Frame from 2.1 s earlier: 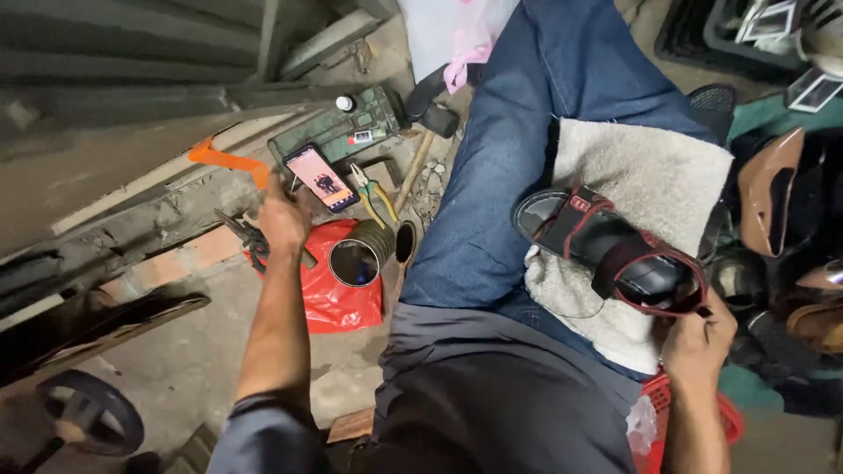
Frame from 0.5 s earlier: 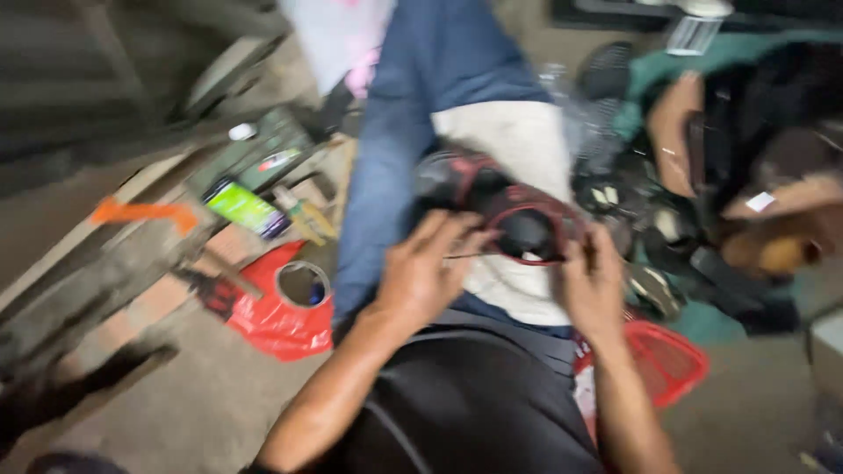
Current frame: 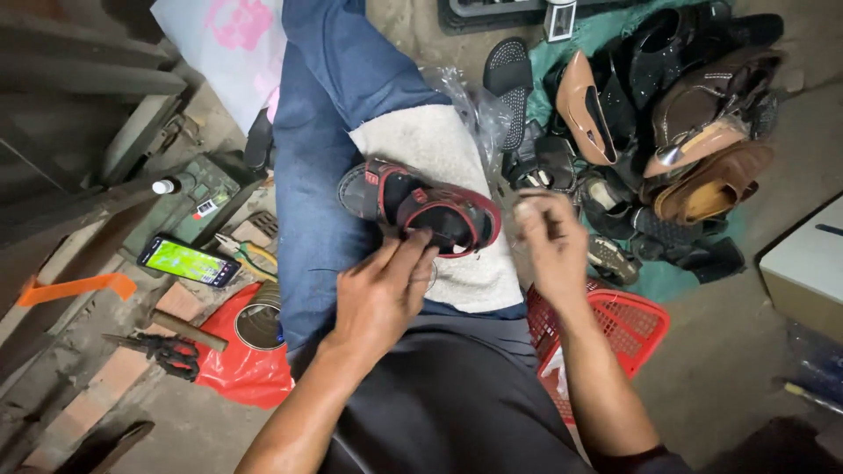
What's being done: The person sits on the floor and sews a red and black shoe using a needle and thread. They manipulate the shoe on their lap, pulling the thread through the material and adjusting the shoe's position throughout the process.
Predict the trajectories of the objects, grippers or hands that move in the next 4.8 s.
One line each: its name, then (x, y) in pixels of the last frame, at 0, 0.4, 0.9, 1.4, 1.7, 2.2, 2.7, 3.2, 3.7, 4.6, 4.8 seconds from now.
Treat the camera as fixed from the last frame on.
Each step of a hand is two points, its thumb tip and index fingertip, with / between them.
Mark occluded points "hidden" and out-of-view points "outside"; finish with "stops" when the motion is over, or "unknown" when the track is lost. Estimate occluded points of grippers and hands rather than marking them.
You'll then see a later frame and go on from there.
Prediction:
red and black sandal: (421, 208) (415, 211) (412, 204) (421, 205) (426, 202) (424, 206) (413, 208) (397, 208) (286, 219) (264, 252) (235, 254)
sewing awl needle: (404, 266) (428, 268) (254, 383) (273, 346) (251, 337) hidden hidden hidden hidden hidden hidden
left hand: (430, 249)/(430, 238) (431, 260)/(438, 259) (293, 381)/(293, 362) (307, 356)/(312, 349) (269, 338)/(276, 336) (293, 268)/(298, 265) (393, 246)/(403, 233) (417, 263)/(403, 227) (171, 290)/(224, 250) (111, 329)/(149, 307) (114, 308)/(139, 324)
right hand: (521, 208)/(518, 213) (476, 254)/(478, 235) (487, 221)/(485, 194) (459, 217)/(486, 193) (486, 226)/(474, 189) (542, 207)/(536, 207) (487, 318)/(486, 316) (453, 247)/(463, 226) (310, 357)/(294, 326) (362, 308)/(355, 277) (413, 294)/(415, 264)

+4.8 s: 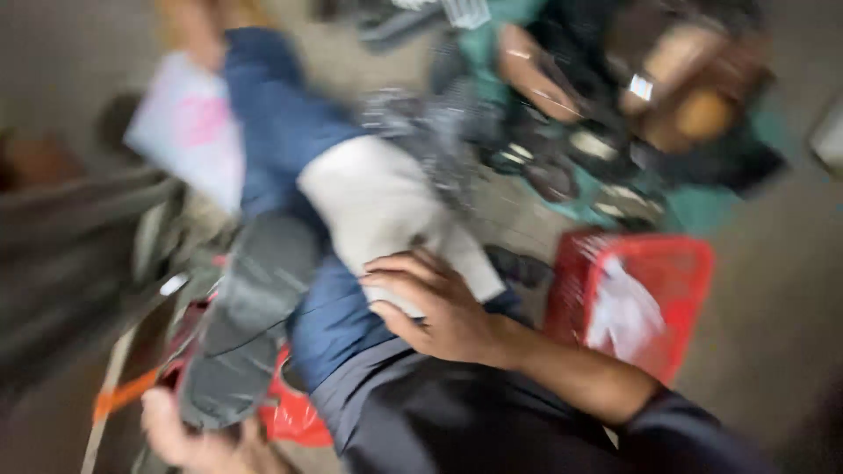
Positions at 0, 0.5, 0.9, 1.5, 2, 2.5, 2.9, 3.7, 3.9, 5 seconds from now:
red and black sandal: (248, 320) (317, 287) (331, 285) (353, 300) stops
red and black sandal: hidden (359, 129) (359, 129) (359, 129) hidden hidden hidden hidden hidden (297, 298)
clear plastic bag: (421, 138) (421, 138) (421, 138) (345, 92) (339, 73) (325, 62) outside (133, 302) (172, 335) hidden
sewing awl needle: hidden hidden hidden (306, 168) (345, 143) (303, 158) (298, 143) hidden hidden hidden
left hand: (161, 398)/(186, 405) (355, 332)/(353, 335) (334, 351)/(331, 326) (329, 165)/(314, 155) (343, 166)/(351, 140) (324, 144)/(336, 144) (326, 131)/(335, 132) (290, 210)/(315, 183) (230, 288)/(256, 241) (139, 387)/(102, 374)
right hand: (381, 307)/(368, 280) (565, 257)/(571, 245) (451, 204)/(448, 191) (381, 159)/(375, 156) (353, 171)/(351, 161) (374, 141)/(384, 137) (375, 149)/(367, 169) (323, 206)/(319, 178) (319, 178)/(316, 134) (295, 312)/(273, 306)

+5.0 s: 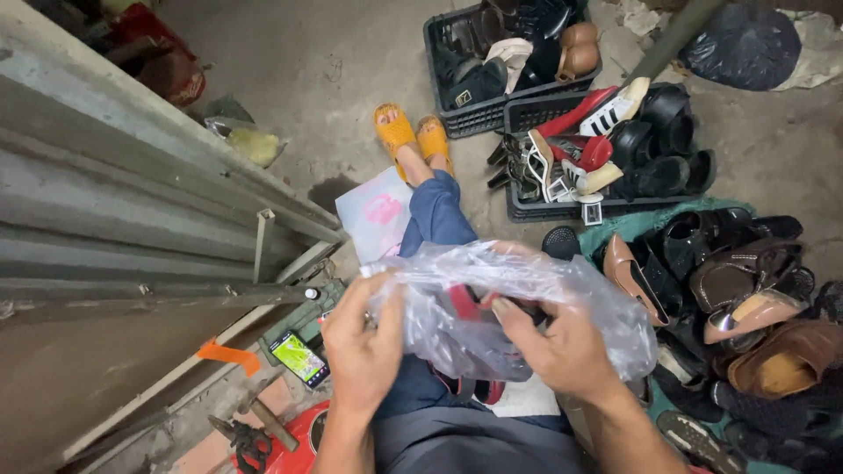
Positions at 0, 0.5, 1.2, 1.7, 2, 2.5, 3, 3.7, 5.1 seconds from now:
red and black sandal: (472, 387) (472, 387) (472, 387) (472, 387) (472, 387) (472, 387) (472, 387) (472, 387) (498, 341)
red and black sandal: (494, 313) (496, 292) (434, 309) (423, 311) (414, 300) (421, 325) (436, 321) (553, 286) (548, 288)
clear plastic bag: (507, 313) (504, 312) (579, 347) (562, 354) (559, 342) (534, 314) (553, 316) (564, 276) (555, 275)
left hand: (399, 298)/(395, 277) (406, 315)/(415, 275) (394, 312)/(427, 290) (384, 305)/(426, 313) (372, 300)/(411, 310) (361, 303)/(390, 308) (368, 301)/(395, 297) (469, 287)/(456, 261) (482, 370)/(495, 345)
right hand: (503, 314)/(487, 305) (534, 287)/(520, 274) (437, 329)/(440, 302) (432, 330)/(436, 311) (449, 325)/(434, 299) (437, 328)/(429, 286) (498, 300)/(507, 238) (587, 285)/(594, 266) (551, 375)/(546, 351)

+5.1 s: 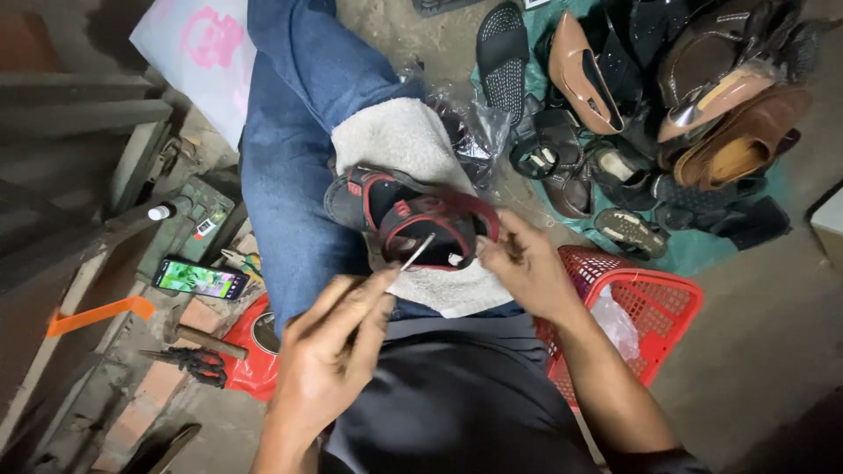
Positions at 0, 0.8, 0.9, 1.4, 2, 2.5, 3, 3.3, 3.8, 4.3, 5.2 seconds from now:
red and black sandal: (414, 219) (396, 212) (399, 213) (393, 215) (358, 248) (360, 256) (328, 254) (327, 252) (367, 238) (373, 236) (364, 238)
sewing awl needle: (411, 258) (404, 252) (400, 253) (378, 261) (354, 270) hidden hidden hidden (357, 263) hidden hidden
left hand: (387, 310)/(396, 275) (393, 277)/(409, 247) (394, 272)/(420, 246) (388, 280)/(406, 255) (317, 311)/(340, 271) (348, 304)/(369, 268) (298, 291)/(295, 273) (297, 279)/(281, 271) (356, 272)/(360, 235) (367, 260)/(390, 216) (367, 268)/(370, 226)
right hand: (480, 251)/(472, 221) (453, 234)/(464, 237) (454, 230)/(458, 231) (442, 243)/(453, 226) (378, 280)/(404, 252) (386, 286)/(413, 253) (336, 309)/(359, 260) (359, 263)/(352, 246) (441, 261)/(426, 253) (403, 275)/(417, 241) (418, 259)/(397, 230)

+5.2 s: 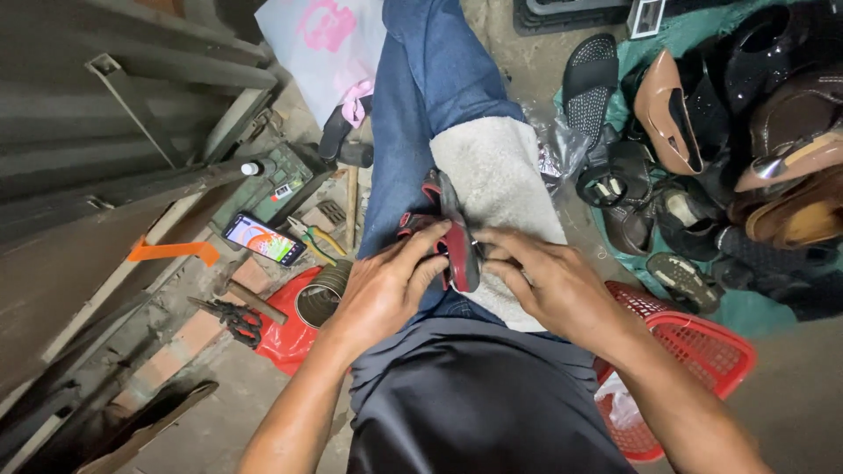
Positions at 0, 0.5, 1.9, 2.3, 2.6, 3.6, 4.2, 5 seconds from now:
red and black sandal: (443, 234) (419, 254) (401, 245) stops
sewing awl needle: hidden hidden (305, 324) hidden hidden (311, 310) (306, 289) (325, 296)
small white stick: hidden hidden hidden hidden hidden (323, 295) (334, 276) (340, 276)
left hand: (443, 263)/(452, 224) (425, 282)/(393, 227) (318, 338)/(318, 324) (330, 311)/(328, 299) (338, 298)/(334, 289) (319, 323)/(288, 298) (317, 329)/(307, 313) (330, 323)/(330, 310)
right hand: (495, 264)/(480, 233) (469, 280)/(435, 232) (556, 325)/(530, 321) (587, 289)/(570, 291) (644, 257)/(646, 255) (327, 315)/(346, 313) (343, 295)/(353, 299) (350, 296)/(362, 300)

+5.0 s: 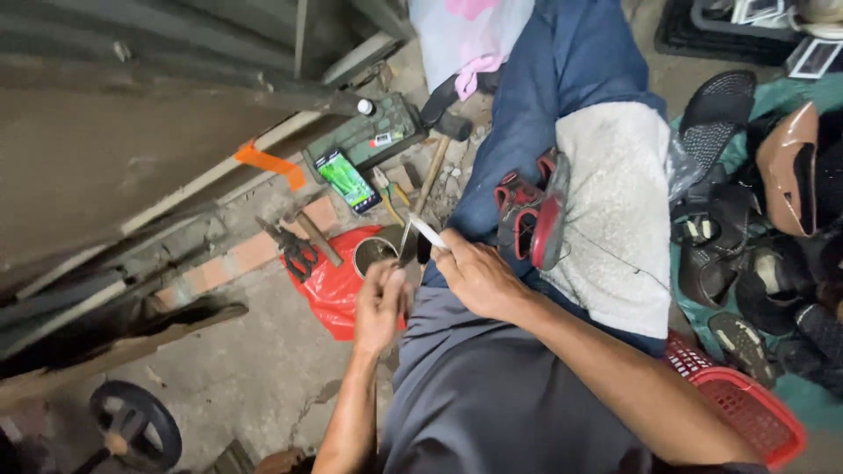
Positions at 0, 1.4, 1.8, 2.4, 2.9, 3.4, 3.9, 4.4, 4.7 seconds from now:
red and black sandal: (535, 211) (535, 211) (556, 204) (580, 210) (573, 211) (582, 207) (580, 210) stops
sewing awl needle: (402, 248) (351, 249) (535, 257) (552, 267) (550, 260) (553, 274) (552, 264) (509, 245) (524, 242)
small white stick: (427, 232) (395, 248) stops
left hand: (398, 274)/(401, 263) (360, 247)/(368, 235) (532, 248)/(547, 243) (570, 251)/(574, 245) (539, 247)/(551, 246) (567, 259)/(582, 252) (553, 269)/(567, 266) (525, 235)/(543, 227) (547, 240)/(564, 224)
right hand: (438, 251)/(442, 260) (459, 438)/(463, 374) (544, 256)/(592, 213) (573, 261)/(607, 225) (577, 260)/(602, 222) (579, 257)/(609, 221) (587, 259)/(610, 222) stops

